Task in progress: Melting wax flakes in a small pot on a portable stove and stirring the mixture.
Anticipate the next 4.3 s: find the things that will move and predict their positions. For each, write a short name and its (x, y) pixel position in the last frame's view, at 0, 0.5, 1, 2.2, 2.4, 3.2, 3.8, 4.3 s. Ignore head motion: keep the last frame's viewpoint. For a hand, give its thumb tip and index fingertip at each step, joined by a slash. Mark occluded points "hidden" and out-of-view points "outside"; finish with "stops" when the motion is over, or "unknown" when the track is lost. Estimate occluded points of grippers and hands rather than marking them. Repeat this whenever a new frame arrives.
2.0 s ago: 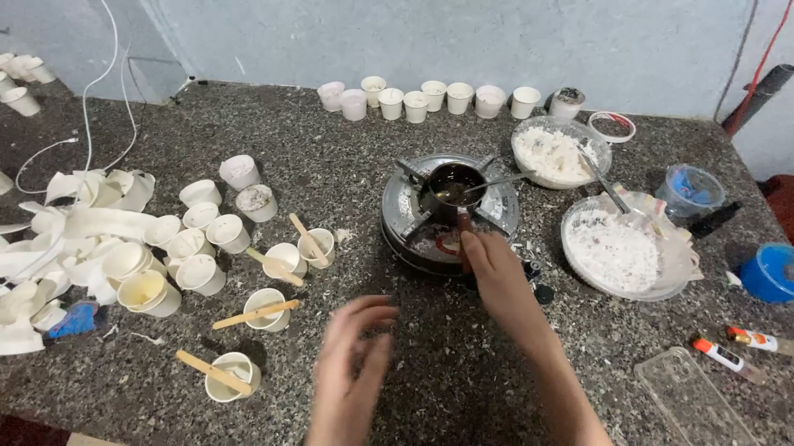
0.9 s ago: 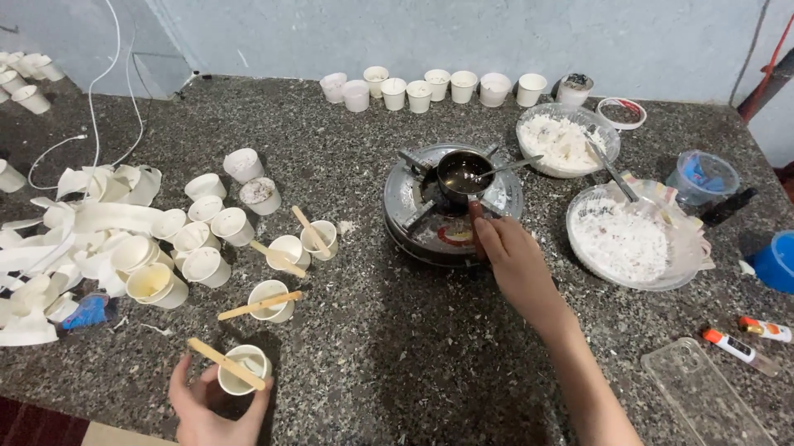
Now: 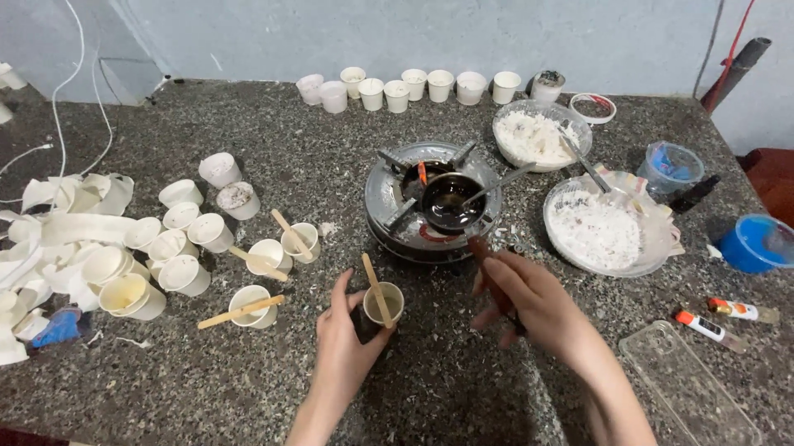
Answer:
small metal pot with wooden handle: (453, 204) (461, 250) (452, 274) (419, 281) stops
metal spoon: (496, 185) (507, 236) (483, 260) (424, 256) (419, 258) (408, 256) (404, 256) hidden
left hand: (393, 333)/(348, 268) (453, 232)/(461, 209) (559, 250)/(571, 249) (439, 234)/(459, 221) (432, 237)/(452, 223) (415, 240)/(436, 223) (406, 246)/(427, 224) (400, 248)/(421, 226)
right hand: (489, 265)/(476, 290) (490, 323)/(485, 348) (483, 339)/(482, 365) (447, 346)/(440, 365) (445, 345)/(441, 365) (441, 346)/(439, 358) (442, 349)/(445, 345) (442, 351)/(449, 345)

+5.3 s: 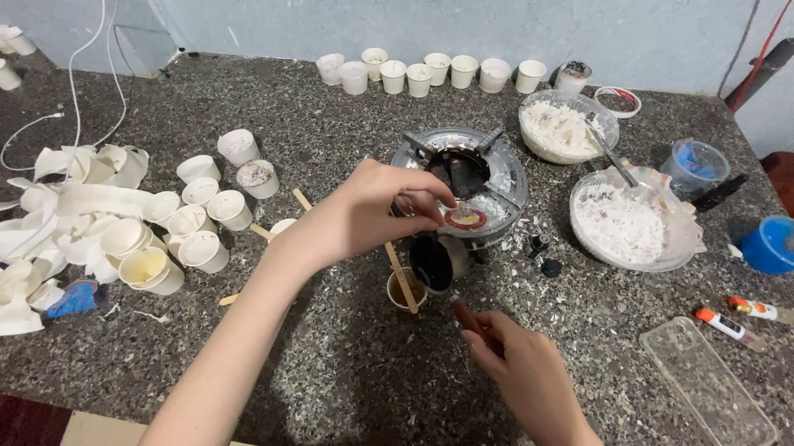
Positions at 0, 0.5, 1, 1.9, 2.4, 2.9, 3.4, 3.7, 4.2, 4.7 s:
small metal pot with wooden handle: (438, 261) (435, 260) (432, 259) (435, 258) (435, 258) (447, 253) (486, 239) (493, 233) stops
metal spoon: hidden hidden (431, 195) hidden hidden hidden (471, 249) (477, 248) (462, 260) (463, 269)
left hand: (435, 231)/(456, 211) (431, 238)/(449, 220) (420, 240)/(441, 214) (410, 258)/(420, 247) (412, 259)/(420, 251) (423, 261)/(433, 249) (435, 287)/(449, 274) (444, 288)/(456, 273) (392, 317)/(377, 268) (422, 316)/(386, 271)
right hand: (467, 338)/(473, 335) (464, 338)/(472, 324) (463, 337)/(471, 325) (466, 338)/(479, 320) (467, 337)/(479, 322) (480, 331)/(478, 321) (515, 310)/(493, 327) (520, 307)/(497, 325) (530, 304)/(507, 320) (528, 307)/(504, 322)

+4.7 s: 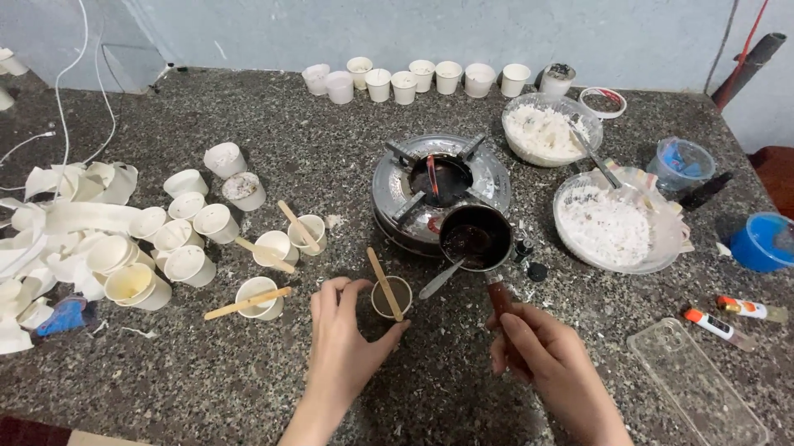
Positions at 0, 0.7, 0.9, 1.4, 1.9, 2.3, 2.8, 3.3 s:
small metal pot with wooden handle: (475, 238) (474, 238) (474, 239) (478, 237) (479, 240) (476, 237) (457, 180) (443, 176)
paper cup with wooden stick: (391, 297) (390, 295) (387, 291) (375, 273) (367, 261) stops
left hand: (405, 325)/(368, 282) (397, 321)/(371, 282) (393, 314)/(369, 280) (381, 294)/(359, 269) (380, 287)/(330, 259) (391, 339)/(372, 371) (427, 265)/(421, 290) (430, 279)/(426, 292)
right hand: (507, 314)/(485, 330) (502, 314)/(482, 332) (503, 318)/(483, 334) (508, 315)/(485, 330) (509, 316)/(486, 330) (508, 311)/(486, 329) (484, 238)/(461, 257) (462, 223)/(445, 242)

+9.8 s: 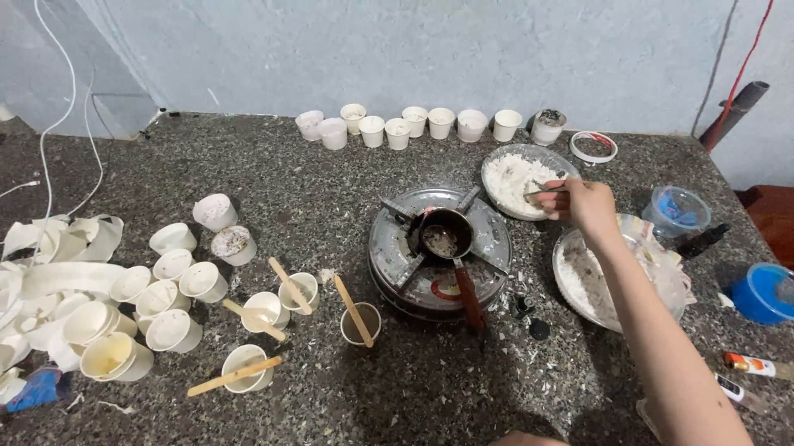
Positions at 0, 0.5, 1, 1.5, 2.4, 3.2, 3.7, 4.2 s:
metal spoon: (543, 191) (544, 184) (553, 184) (545, 178) (573, 167) (640, 333) (642, 441) (571, 440)
clear bowl of wax flakes: (526, 181) (526, 181) (526, 181) (527, 182) (553, 170) (601, 325) (596, 410) (536, 417)
long metal tweezers: hidden hidden hidden (587, 222) (603, 211) (670, 419) outside outside
right hand: (567, 182)/(545, 187) (592, 179)/(568, 178) (590, 173)/(567, 177) (568, 151)/(561, 151) (601, 145)/(590, 134) (705, 311)/(650, 283) (715, 437)/(677, 391) (635, 426)/(596, 392)

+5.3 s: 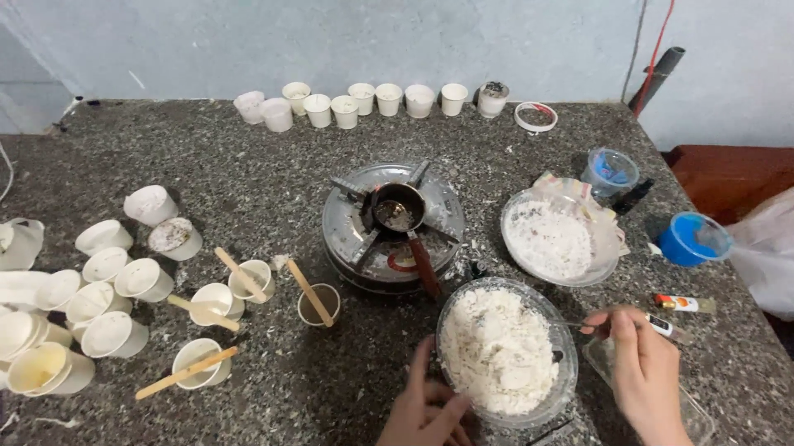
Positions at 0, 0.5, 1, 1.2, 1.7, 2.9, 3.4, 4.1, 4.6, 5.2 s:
small metal pot with wooden handle: (397, 208) (397, 208) (397, 208) (397, 208) (397, 208) (398, 209) (400, 208) (472, 269) (469, 268) (491, 263)
metal spoon: (564, 325) (558, 310) (563, 306) (552, 305) (569, 300) (569, 290) (575, 295) (568, 256) (582, 288) (568, 314)
clear bowl of wax flakes: (505, 353) (507, 349) (515, 330) (518, 324) (517, 317) (525, 327) stops
left hand: (464, 388)/(426, 338) (468, 375)/(441, 340) (476, 355)/(448, 314) (479, 343)/(453, 299) (475, 336)/(455, 285) (451, 273)/(412, 260) (415, 249)/(410, 280) (466, 335)/(461, 366) (462, 331)/(458, 363) (482, 327)/(483, 357)
right hand: (623, 313)/(591, 323) (603, 289)/(577, 306) (616, 284)/(586, 297) (587, 284)/(559, 298) (612, 281)/(584, 291) (622, 270)/(592, 281) (623, 274)/(592, 284) (636, 243)/(592, 252) (655, 274)/(615, 280) (605, 299)/(570, 315)

